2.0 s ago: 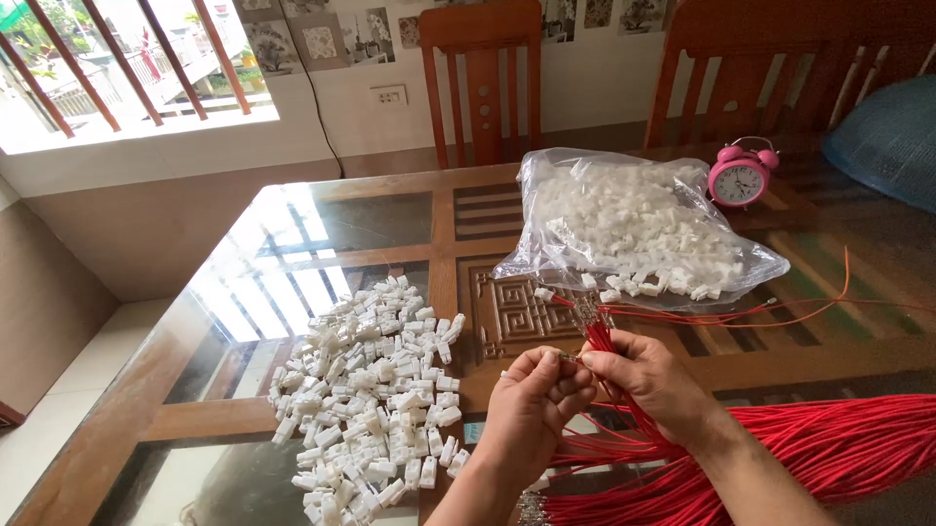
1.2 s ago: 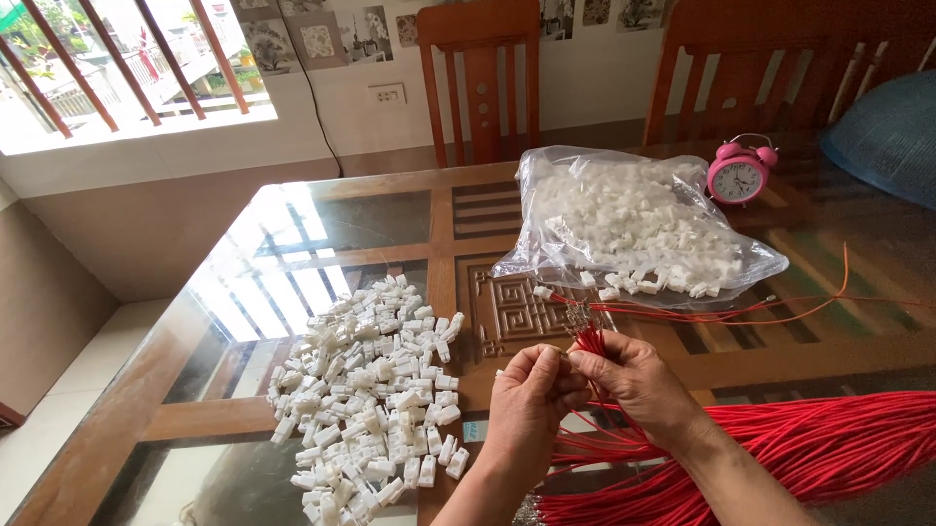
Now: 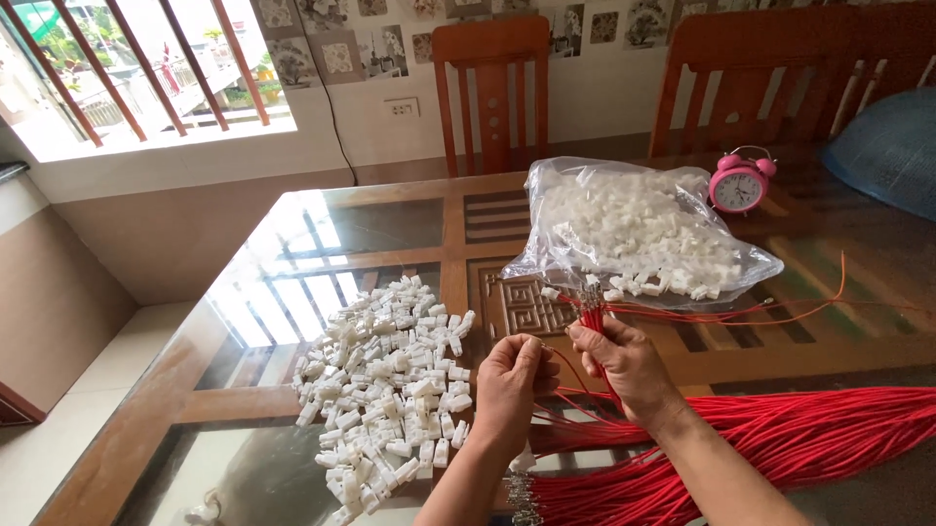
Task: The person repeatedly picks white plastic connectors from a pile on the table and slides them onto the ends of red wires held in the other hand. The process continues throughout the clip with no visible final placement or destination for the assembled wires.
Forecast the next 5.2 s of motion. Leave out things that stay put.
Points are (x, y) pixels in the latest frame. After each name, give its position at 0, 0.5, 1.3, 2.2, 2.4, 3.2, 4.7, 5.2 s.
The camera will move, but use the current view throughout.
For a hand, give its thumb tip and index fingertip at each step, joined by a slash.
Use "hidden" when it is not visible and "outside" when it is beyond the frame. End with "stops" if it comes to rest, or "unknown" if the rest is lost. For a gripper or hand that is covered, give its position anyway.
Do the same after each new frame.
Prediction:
bundle of red wires: (592, 320) (577, 337) (578, 336) (583, 330) (581, 332) stops
white plastic connector: hidden hidden hidden hidden hidden (527, 324) (541, 333) (545, 332)
left hand: (535, 340)/(541, 351) (522, 334)/(530, 342) (539, 341)/(542, 345) (460, 307)/(455, 292) (478, 315)/(460, 311) (522, 315)/(523, 305) (529, 323)/(532, 320) (535, 323)/(535, 319)
right hand: (571, 330)/(580, 348) (548, 358)/(549, 350) (559, 346)/(558, 357) (563, 339)/(559, 351) (561, 341)/(558, 356) (565, 339)/(571, 359) (558, 347)/(566, 353) (559, 346)/(564, 348)

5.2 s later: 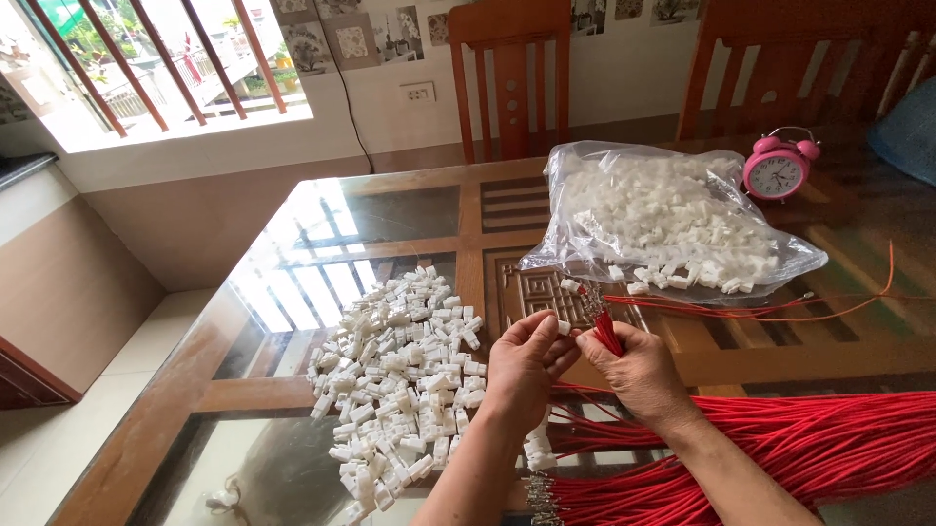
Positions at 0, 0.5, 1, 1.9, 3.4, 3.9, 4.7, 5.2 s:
left hand: (553, 317)/(553, 313) (565, 325)/(566, 320) (553, 326)/(554, 322) (557, 322)/(556, 338) (543, 330)/(550, 313) (546, 338)/(552, 323) stops
right hand: (578, 342)/(583, 344) (582, 337)/(595, 359) (581, 338)/(589, 354) (581, 343)/(594, 359) (585, 342)/(606, 363) (583, 355)/(589, 361) stops

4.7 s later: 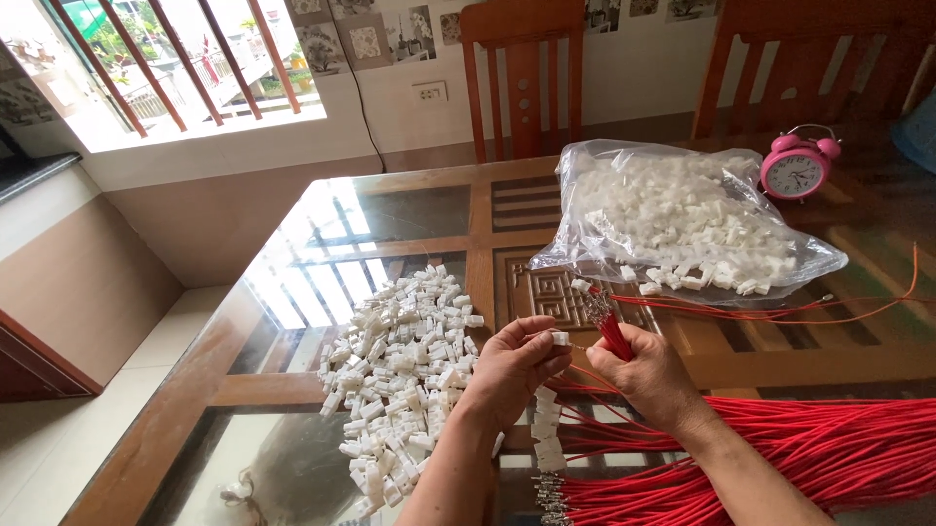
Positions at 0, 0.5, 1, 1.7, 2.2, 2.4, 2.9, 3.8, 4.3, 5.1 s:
bundle of red wires: (614, 338) (613, 338) (611, 338) (617, 335) (613, 327) (610, 332) (602, 339) (612, 328) (629, 319) (619, 328)
white plastic connector: (560, 338) (565, 342) (572, 343) (578, 344) (570, 342) (565, 364) (565, 364) (565, 364) hidden hidden
left hand: (548, 336)/(551, 321) (554, 340)/(554, 324) (564, 339)/(560, 325) (573, 340)/(571, 326) (571, 343)/(571, 329) (574, 326)/(575, 316) (576, 324)/(573, 303) (580, 332)/(583, 325) (582, 332)/(588, 325) (571, 324)/(575, 327)
right hand: (591, 362)/(596, 364) (589, 361)/(596, 363) (585, 361)/(590, 362) (591, 357)/(596, 358) (588, 334)/(592, 344) (584, 348)/(592, 363) (577, 359)/(596, 378) (593, 338)/(603, 360) (610, 316)/(605, 348) (590, 337)/(596, 351)

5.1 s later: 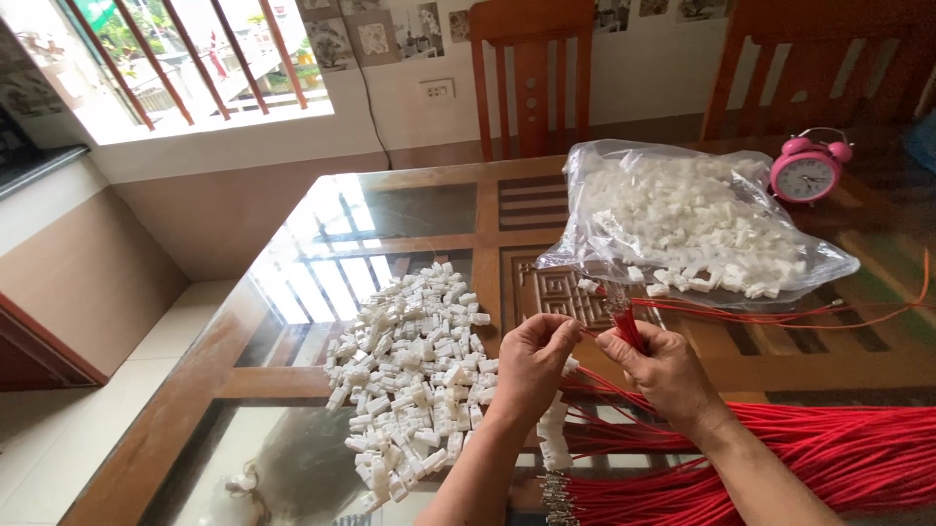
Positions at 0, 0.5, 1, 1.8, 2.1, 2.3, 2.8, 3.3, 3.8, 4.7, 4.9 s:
white plastic connector: hidden hidden (560, 312) (567, 332) (571, 336) (570, 337) (572, 339) (572, 335) (573, 337) (586, 344) (571, 340)
left hand: (579, 324)/(583, 327) (485, 337)/(479, 329) (557, 318)/(568, 312) (552, 331)/(562, 322) (560, 334)/(565, 322) (560, 335)/(565, 325) (560, 335)/(565, 326) (561, 331)/(565, 319) (563, 335)/(564, 321) (578, 341)/(579, 330) (565, 336)/(562, 324)
right hand: (598, 338)/(604, 352) (602, 339)/(617, 359) (603, 339)/(615, 357) (606, 350)/(612, 350) (602, 355)/(607, 355) (602, 358)/(608, 357) (604, 362)/(608, 363) (600, 360)/(604, 358) (597, 360)/(604, 358) (600, 351)/(606, 364) (602, 344)/(604, 348)

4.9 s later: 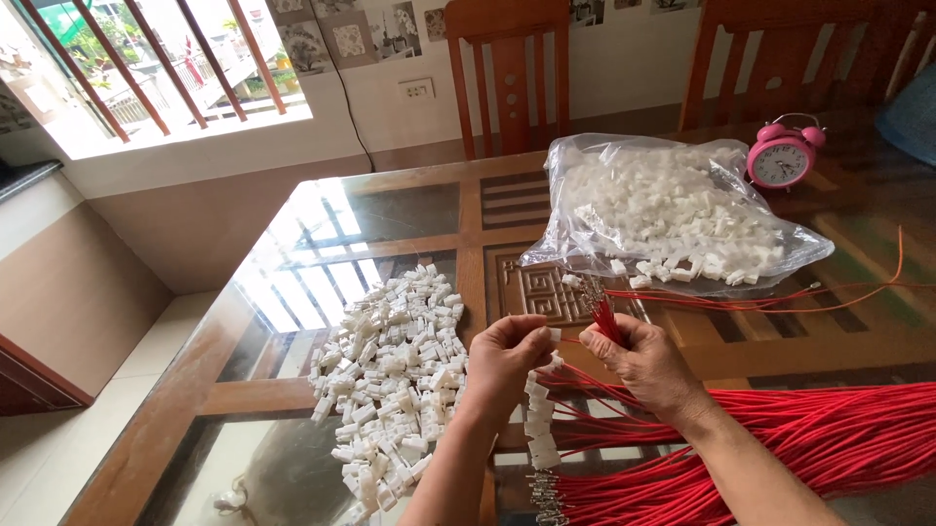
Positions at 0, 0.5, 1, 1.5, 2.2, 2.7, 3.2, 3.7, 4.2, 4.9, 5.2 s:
bundle of red wires: (607, 323) (594, 336) (594, 337) (605, 329) stops
white plastic connector: hidden hidden hidden hidden hidden (524, 321) (535, 324) (546, 329) (546, 329) (553, 327) (558, 331)
left hand: (548, 332)/(545, 320) (573, 321)/(566, 313) (563, 322)/(562, 320) (544, 333)/(544, 327) (479, 364)/(477, 363) (516, 309)/(523, 305) (523, 321)/(531, 306) (536, 331)/(538, 308) (537, 330)/(542, 304) (547, 330)/(548, 307) (554, 334)/(558, 314)
right hand: (584, 338)/(587, 342) (572, 351)/(580, 356) (571, 351)/(584, 361) (578, 337)/(588, 351) (580, 343)/(588, 357) (578, 343)/(588, 359) (577, 341)/(593, 360) (574, 343)/(594, 361) (580, 355)/(587, 360) (580, 347)/(582, 345) (576, 352)/(582, 349)

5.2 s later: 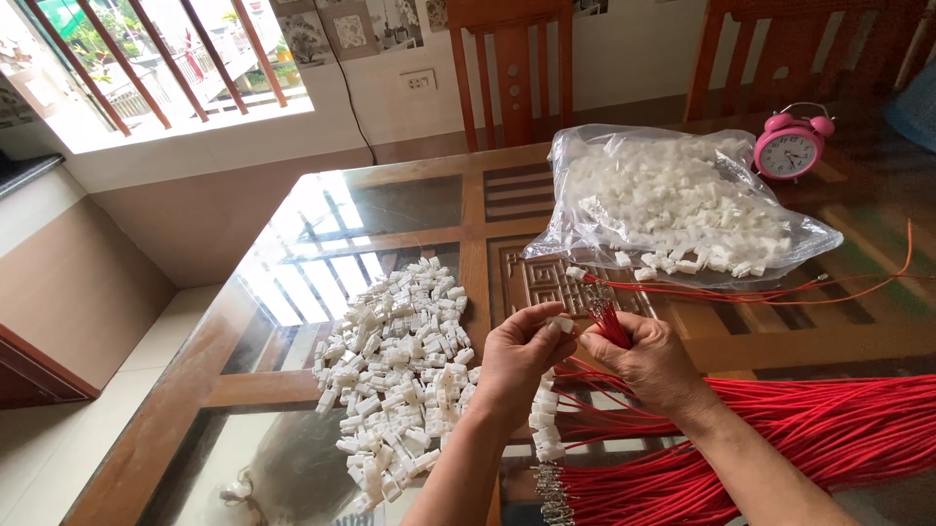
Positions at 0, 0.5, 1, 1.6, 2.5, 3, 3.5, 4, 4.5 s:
white plastic connector: hidden hidden hidden hidden hidden hidden (507, 323) (537, 329) (539, 327)
left hand: (559, 326)/(563, 306) (557, 329)/(561, 306) (569, 334)/(574, 311) (565, 320)/(566, 312) (564, 336)/(564, 328) (478, 359)/(486, 357) (502, 331)/(510, 318) (535, 342)/(541, 321) (535, 338)/(541, 317)

